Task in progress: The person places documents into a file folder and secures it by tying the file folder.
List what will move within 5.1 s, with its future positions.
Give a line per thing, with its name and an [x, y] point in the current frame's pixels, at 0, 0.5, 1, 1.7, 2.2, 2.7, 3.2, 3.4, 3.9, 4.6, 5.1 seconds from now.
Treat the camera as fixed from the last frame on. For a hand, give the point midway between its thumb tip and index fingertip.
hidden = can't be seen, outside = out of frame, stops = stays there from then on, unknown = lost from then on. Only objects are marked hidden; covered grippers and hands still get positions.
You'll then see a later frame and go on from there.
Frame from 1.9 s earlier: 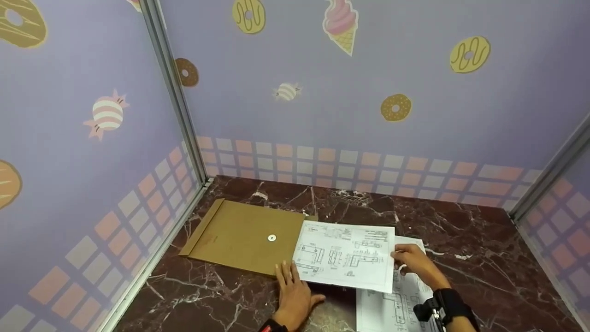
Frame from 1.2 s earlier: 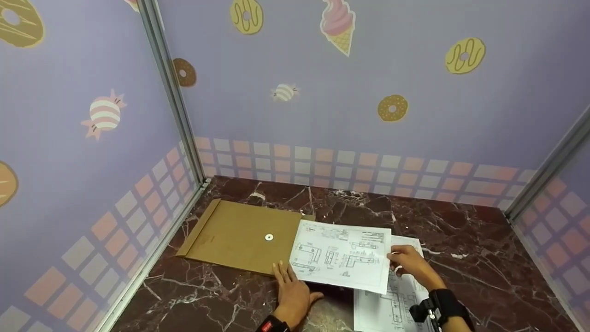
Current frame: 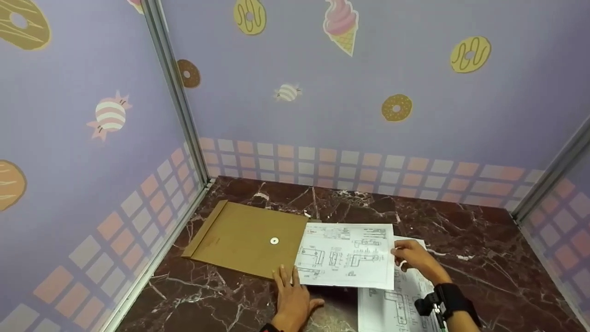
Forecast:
left hand: [309, 290] [308, 296] [309, 294] [311, 287] [311, 291] [303, 285] [292, 259] [288, 251] [284, 250] [288, 253] [290, 256]

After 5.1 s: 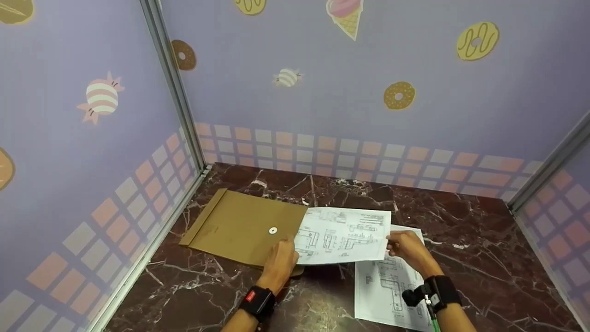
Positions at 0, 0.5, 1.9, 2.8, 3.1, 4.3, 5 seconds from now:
brown paper file folder: [248, 228] [251, 229] [254, 231] [256, 234] [257, 234] stops
white technical drawing sheet: [340, 236] [332, 239] [324, 240] [319, 241] [320, 241] [319, 239] [319, 246]
left hand: [288, 244] [291, 245] [295, 248] [296, 251] [297, 251] stops
right hand: [381, 234] [372, 235] [345, 229] [332, 229] [332, 230] [322, 239] [324, 242]

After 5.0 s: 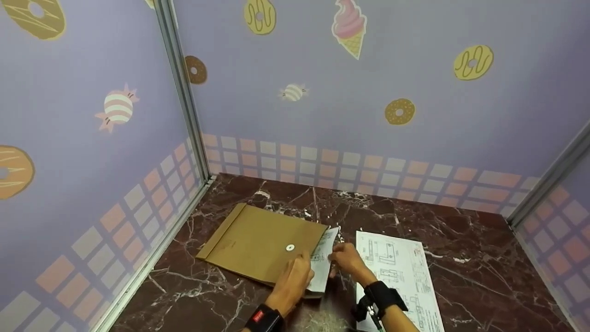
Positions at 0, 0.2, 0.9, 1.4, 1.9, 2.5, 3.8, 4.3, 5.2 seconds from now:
left hand: [305, 261] [306, 260] [309, 262] [314, 262] [309, 262] [308, 262] [352, 285] [360, 296] [363, 292]
right hand: [326, 252] [327, 250] [323, 259] [314, 254] [309, 251] [309, 253] unknown

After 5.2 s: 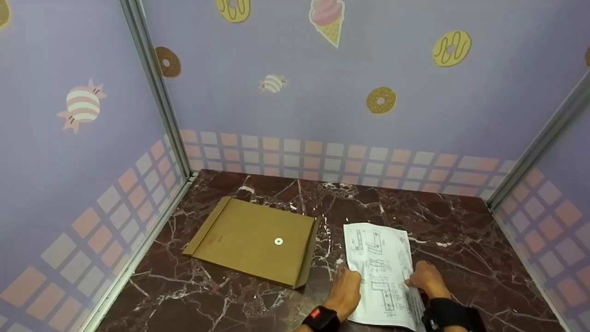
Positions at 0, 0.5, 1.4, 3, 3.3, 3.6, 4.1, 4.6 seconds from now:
white technical drawing sheet with red stamp: [382, 273] [384, 272] [372, 272] [347, 258] [355, 246] [365, 229] [359, 232] [359, 237]
left hand: [349, 282] [355, 275] [320, 240] [277, 259] unknown

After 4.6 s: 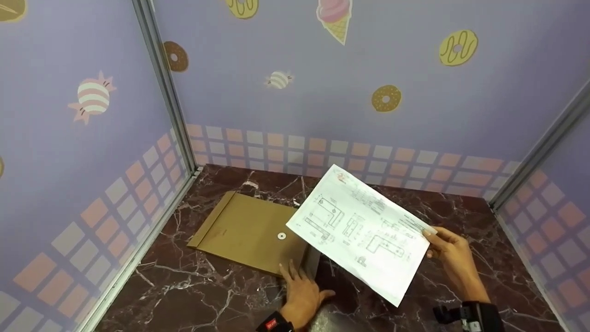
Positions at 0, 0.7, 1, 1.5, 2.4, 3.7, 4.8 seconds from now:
white technical drawing sheet with red stamp: [361, 232] [371, 237] [373, 246] [360, 263] [360, 253] [346, 262] [352, 262]
left hand: [318, 280] [313, 287] [314, 280] [310, 293] [311, 288] [310, 294] [309, 292]
right hand: [418, 225] [425, 233] [427, 239] [408, 250] [404, 251] [388, 250] [393, 249]

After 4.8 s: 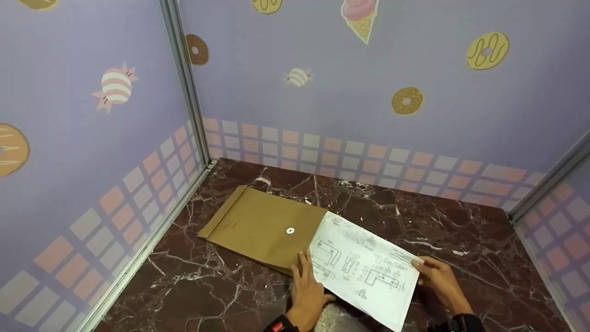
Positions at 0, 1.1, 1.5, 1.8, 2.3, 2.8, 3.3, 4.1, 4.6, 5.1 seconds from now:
white technical drawing sheet with red stamp: [362, 266] [351, 257] [349, 260] [349, 258] [348, 254] [345, 252] [342, 249] [336, 246] stops
right hand: [406, 255] [389, 239] [387, 249] [386, 257] [387, 248] [380, 243] [372, 239] [360, 233] [354, 230] [356, 243]

